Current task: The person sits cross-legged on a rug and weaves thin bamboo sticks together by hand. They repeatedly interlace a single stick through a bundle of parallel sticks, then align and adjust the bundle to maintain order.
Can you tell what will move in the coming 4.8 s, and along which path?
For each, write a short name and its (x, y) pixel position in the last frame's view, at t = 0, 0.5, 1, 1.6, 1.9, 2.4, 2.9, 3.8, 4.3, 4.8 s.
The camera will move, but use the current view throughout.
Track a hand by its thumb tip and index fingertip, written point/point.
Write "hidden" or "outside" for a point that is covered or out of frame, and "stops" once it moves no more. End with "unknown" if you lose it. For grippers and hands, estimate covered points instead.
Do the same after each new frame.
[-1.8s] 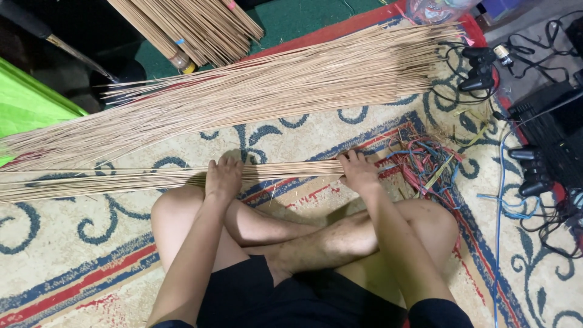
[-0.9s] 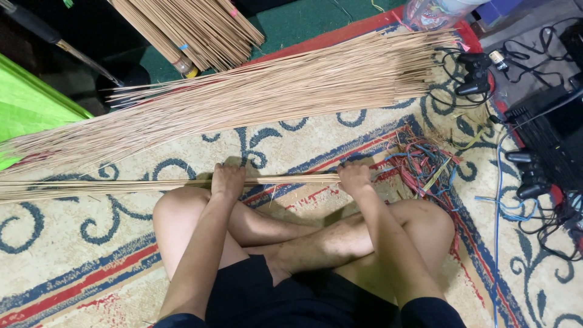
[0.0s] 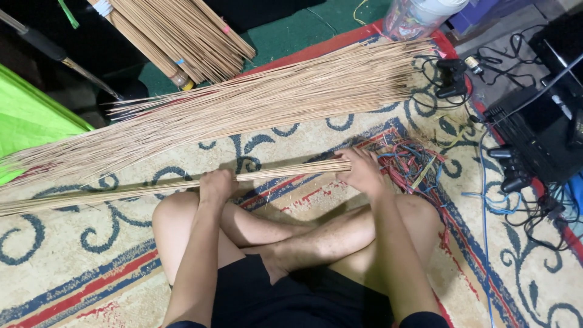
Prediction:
thin bundle of bamboo sticks: (178, 186) (185, 182) (186, 183) (188, 184) (186, 185) (187, 182) (188, 186) (189, 182) (192, 184) (196, 184)
left hand: (231, 183)/(227, 186) (237, 185)/(232, 180) (243, 183)/(233, 177) (246, 180)/(238, 175) (244, 183)/(239, 177) (241, 178)/(238, 168) (248, 185)/(242, 179) (237, 177)/(237, 171) (253, 183)/(248, 174) (242, 186)/(238, 179)
right hand: (336, 179)/(335, 154) (380, 137)/(358, 138) (373, 139)/(367, 136) (379, 136)/(363, 137) (372, 140)/(355, 145) (377, 136)/(363, 144) (379, 138)/(364, 147) (391, 139)/(374, 141) (375, 139)/(367, 140) (404, 136)/(375, 135)

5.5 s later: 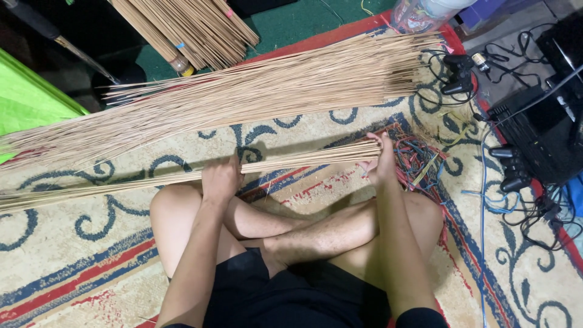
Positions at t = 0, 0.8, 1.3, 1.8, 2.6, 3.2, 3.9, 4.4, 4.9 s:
left hand: (239, 172)/(235, 164) (251, 182)/(241, 174) (249, 180)/(240, 171) (257, 177)/(249, 168) (244, 186)/(237, 178) (243, 187)/(235, 177) (244, 179)/(236, 176) (243, 179)/(238, 176) (244, 186)/(238, 177)
right hand: (385, 134)/(369, 135) (396, 133)/(374, 127) (389, 133)/(365, 131) (392, 135)/(375, 134) (385, 137)/(360, 148) (356, 151)/(354, 162) (377, 134)/(364, 132) (385, 138)/(358, 145) (385, 139)/(360, 137)

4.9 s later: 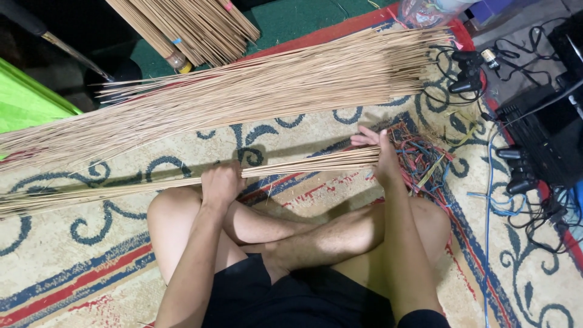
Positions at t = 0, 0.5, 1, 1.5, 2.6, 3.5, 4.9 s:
left hand: (244, 180)/(238, 172) (241, 180)/(238, 175) (249, 184)/(244, 174) (230, 182)/(223, 184) (234, 183)/(227, 182) (245, 184)/(236, 181) (238, 177)/(240, 171)
right hand: (389, 134)/(363, 131) (344, 152)/(353, 157) (336, 167)/(340, 167) (333, 159)/(338, 153) (353, 150)/(353, 151) (342, 175)/(343, 173) (327, 178)/(327, 173)

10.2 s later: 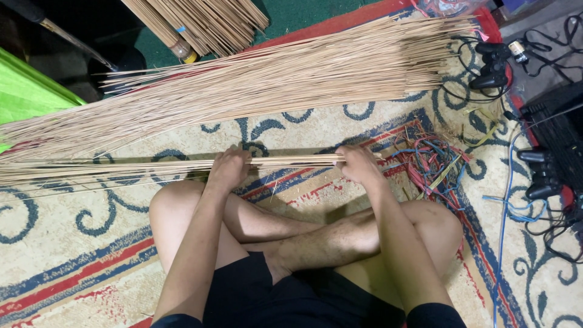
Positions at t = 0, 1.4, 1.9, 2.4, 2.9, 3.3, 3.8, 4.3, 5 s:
right hand: (338, 165)/(337, 163) (333, 178)/(335, 170) (333, 175)/(335, 171) (333, 173)/(334, 169) (333, 169)/(333, 164) (334, 168)/(335, 164) (333, 176)/(334, 170) stops

